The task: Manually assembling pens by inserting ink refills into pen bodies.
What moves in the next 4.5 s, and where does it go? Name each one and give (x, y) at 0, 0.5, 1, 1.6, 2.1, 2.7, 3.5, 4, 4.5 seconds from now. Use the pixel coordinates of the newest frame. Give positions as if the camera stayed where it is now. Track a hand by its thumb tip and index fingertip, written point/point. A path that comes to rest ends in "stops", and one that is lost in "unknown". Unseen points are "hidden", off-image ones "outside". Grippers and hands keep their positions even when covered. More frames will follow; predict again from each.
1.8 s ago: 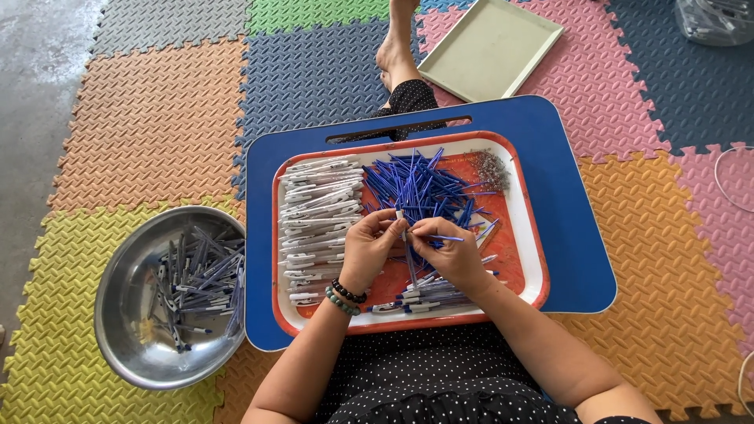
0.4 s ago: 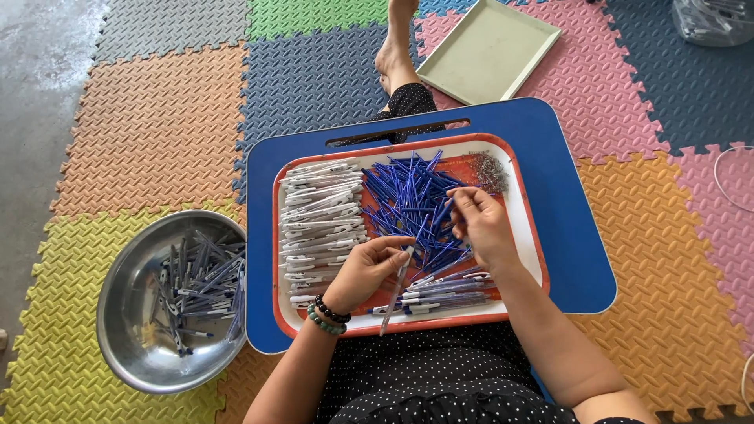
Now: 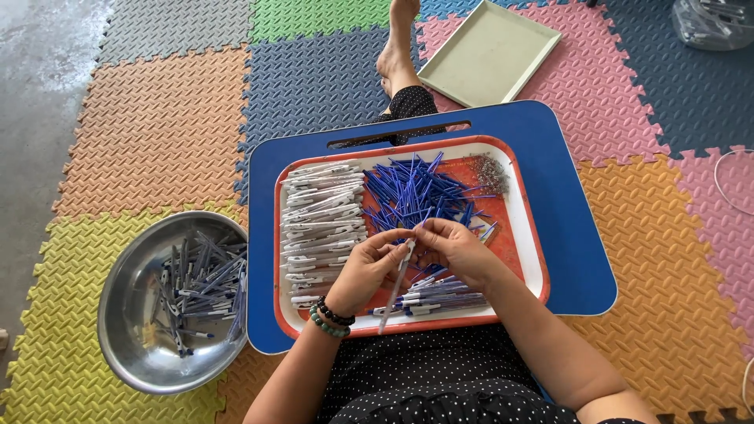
white and clear pen body: (397, 284) (390, 275) (370, 272) (351, 280) hidden hidden hidden hidden hidden
white and clear pen body: hidden hidden hidden hidden hidden (412, 253) (410, 255) (408, 251) (403, 270)
blue ink refill: (419, 228) (422, 234) (469, 204) (512, 180) (517, 178) (436, 223) (442, 237) (434, 246) hidden
left hand: (402, 246)/(408, 234) (399, 244)/(402, 249) (338, 245)/(336, 241) (369, 286)/(365, 284) (398, 302)/(398, 295) (387, 218)/(389, 217) (396, 218)/(400, 217) (397, 221)/(399, 217) (398, 235)/(402, 229)
right hand: (419, 227)/(416, 235) (430, 219)/(426, 227) (474, 197)/(473, 198) (520, 172)/(517, 177) (503, 188)/(506, 172) (416, 240)/(422, 230) (408, 243)/(416, 240) (410, 245)/(412, 237) (425, 224)/(419, 215)

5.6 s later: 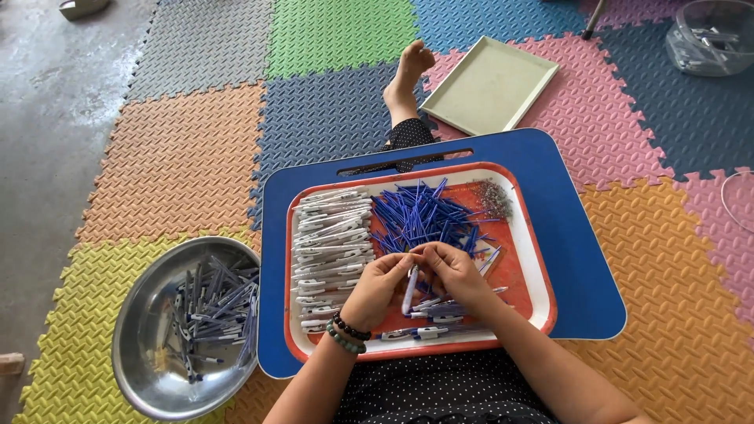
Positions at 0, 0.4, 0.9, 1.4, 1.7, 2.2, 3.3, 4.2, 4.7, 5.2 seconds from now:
white and clear pen body: (411, 289) (407, 316) (411, 315) (363, 282) (342, 294) hidden hidden hidden hidden hidden
white and clear pen body: hidden hidden hidden hidden hidden hidden (413, 302) (414, 274) (415, 279) (413, 281)
blue ink refill: hidden (432, 252) (435, 250) (512, 206) (539, 199) (534, 205) (553, 207) (453, 254) (442, 266) (448, 245)
left hand: (407, 257)/(417, 258) (413, 269)/(422, 269) (415, 271)/(422, 271) (334, 286)/(330, 263) (313, 307)/(306, 300) (345, 309)/(347, 301) (400, 310)/(396, 291) (418, 279)/(404, 241) (419, 282)/(404, 247) (415, 281)/(405, 249)
right hand: (428, 245)/(413, 251) (442, 239)/(435, 229) (439, 245)/(431, 247) (502, 207)/(506, 210) (529, 197)/(532, 198) (524, 202)/(525, 202) (542, 203)/(542, 203) (417, 263)/(423, 259) (414, 268)/(419, 264) (432, 259)/(446, 220)

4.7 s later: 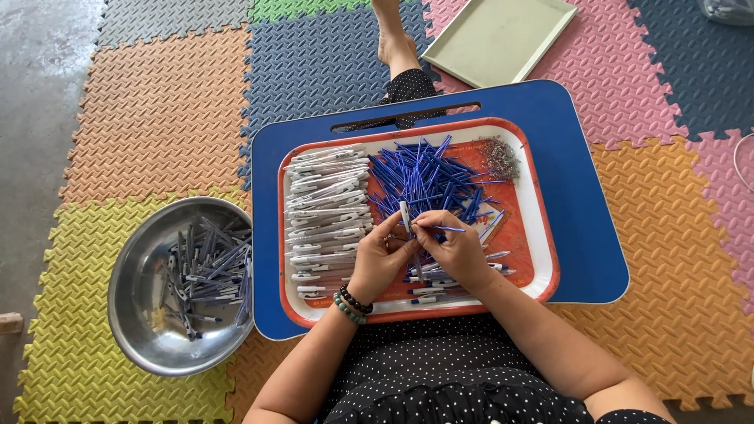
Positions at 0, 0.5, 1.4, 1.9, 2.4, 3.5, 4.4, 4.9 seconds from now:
white and clear pen body: (412, 241) (410, 243) (423, 280) (415, 275) (413, 276) (420, 260) hidden hidden
blue ink refill: (441, 227) (447, 205) hidden hidden hidden hidden hidden hidden
blue ink refill: hidden hidden hidden hidden (432, 217) (553, 149) stops
left hand: (417, 244)/(401, 208) (412, 243)/(402, 211) (425, 285)/(435, 249) (418, 268)/(422, 245) (416, 263)/(418, 246) (417, 269)/(424, 254) (428, 282)/(428, 273) (426, 287)/(427, 273)
right hand: (412, 229)/(416, 226) (430, 220)/(446, 179) (511, 173)/(495, 172) (432, 211)/(428, 216) (441, 203)/(436, 205) (538, 151)/(541, 152) (536, 155)/(538, 156) (532, 158)/(536, 158)

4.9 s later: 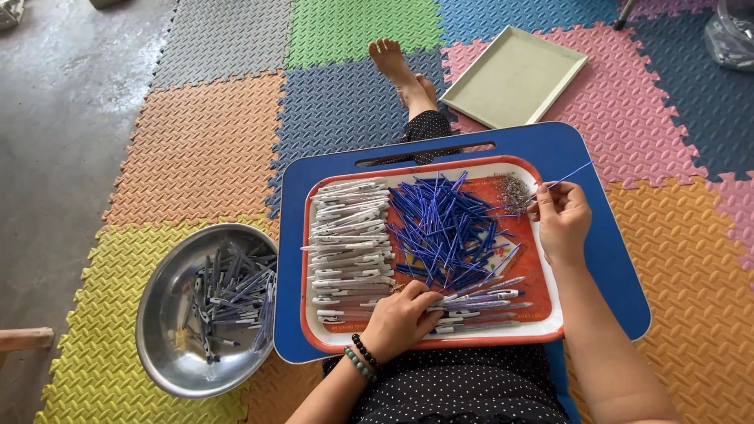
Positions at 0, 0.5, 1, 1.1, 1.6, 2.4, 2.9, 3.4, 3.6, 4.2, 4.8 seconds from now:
white and clear pen body: hidden hidden hidden hidden (437, 292) (428, 267) (423, 263) (424, 265) (424, 266) (425, 266) (430, 269)
blue ink refill: (560, 180) (559, 180) (558, 181) (558, 181) (558, 183) (554, 186) (530, 199) (458, 235) (458, 237) (461, 247) hidden
left hand: (437, 313)/(439, 298) (434, 315)/(428, 303) (433, 313)/(434, 304) (438, 313)/(435, 303) (428, 290)/(429, 274) (425, 259)/(420, 230) (419, 256)/(414, 226) (419, 259)/(417, 232) (420, 260)/(419, 234) (422, 262)/(418, 236) (426, 265)/(428, 248)
right hand: (541, 189)/(545, 189) (541, 188)/(545, 189) (539, 190)/(544, 190) (539, 190)/(545, 190) (540, 190)/(545, 191) (538, 190)/(542, 192) (509, 206)/(515, 202) (433, 248)/(436, 241) (430, 250)/(435, 244) (424, 253)/(432, 249) (447, 237)/(446, 219)

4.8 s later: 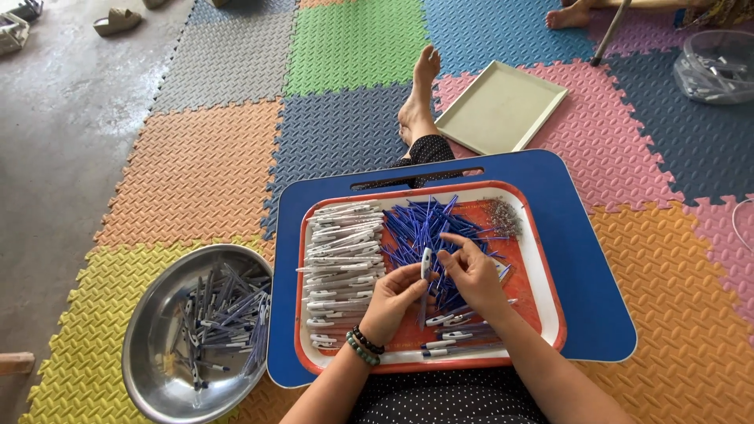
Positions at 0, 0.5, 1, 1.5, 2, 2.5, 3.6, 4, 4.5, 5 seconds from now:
white and clear pen body: (425, 286) (437, 303) (437, 308) (436, 316) (427, 314) (406, 299) (396, 295) (378, 254) hidden hidden
blue ink refill: hidden hidden hidden hidden hidden hidden (443, 254) (538, 210) (558, 214) (552, 214)
blue pen plunger: hidden hidden (450, 255) (461, 241) hidden hidden hidden hidden hidden hidden
left hand: (422, 282)/(423, 265) (437, 303)/(443, 282) (437, 305)/(441, 272) (437, 312)/(443, 273) (425, 295)/(431, 268) (410, 280)/(422, 276) (399, 274)/(413, 271) (380, 262)/(382, 247) (334, 260)/(319, 236) (365, 272)/(357, 247)
right hand: (441, 254)/(441, 237) (451, 252)/(443, 259) (456, 242)/(443, 243) (467, 233)/(452, 232) (442, 253)/(443, 240) (434, 268)/(426, 265) (448, 253)/(440, 250) (532, 207)/(531, 207) (552, 211)/(548, 210) (545, 211)/(541, 212)

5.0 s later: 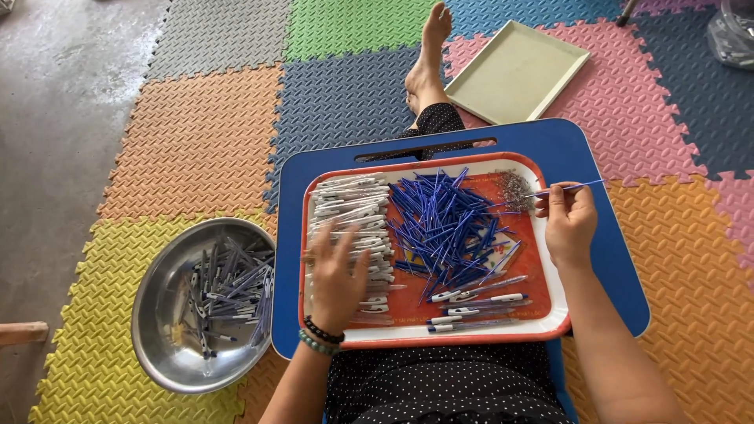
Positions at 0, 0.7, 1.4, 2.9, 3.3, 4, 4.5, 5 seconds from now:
white and clear pen body: hidden hidden (421, 262) (425, 260) (428, 259) (441, 280) (445, 292) (432, 285)
blue ink refill: (567, 188) (562, 188) (561, 190) (457, 235) (450, 252) hidden hidden hidden
left hand: (368, 248)/(360, 223) (437, 291)/(436, 289) (394, 232)/(405, 218) (423, 255)/(424, 231) (427, 257)/(423, 233) (440, 278)/(443, 252) (444, 297)/(455, 270) (430, 269)/(436, 243)
right hand: (559, 186)/(554, 187) (550, 189)/(548, 190) (554, 189)/(547, 190) (425, 245)/(432, 239) (425, 250)/(425, 246) (443, 228)/(443, 237) (499, 185)/(483, 189) (458, 219)/(448, 212)

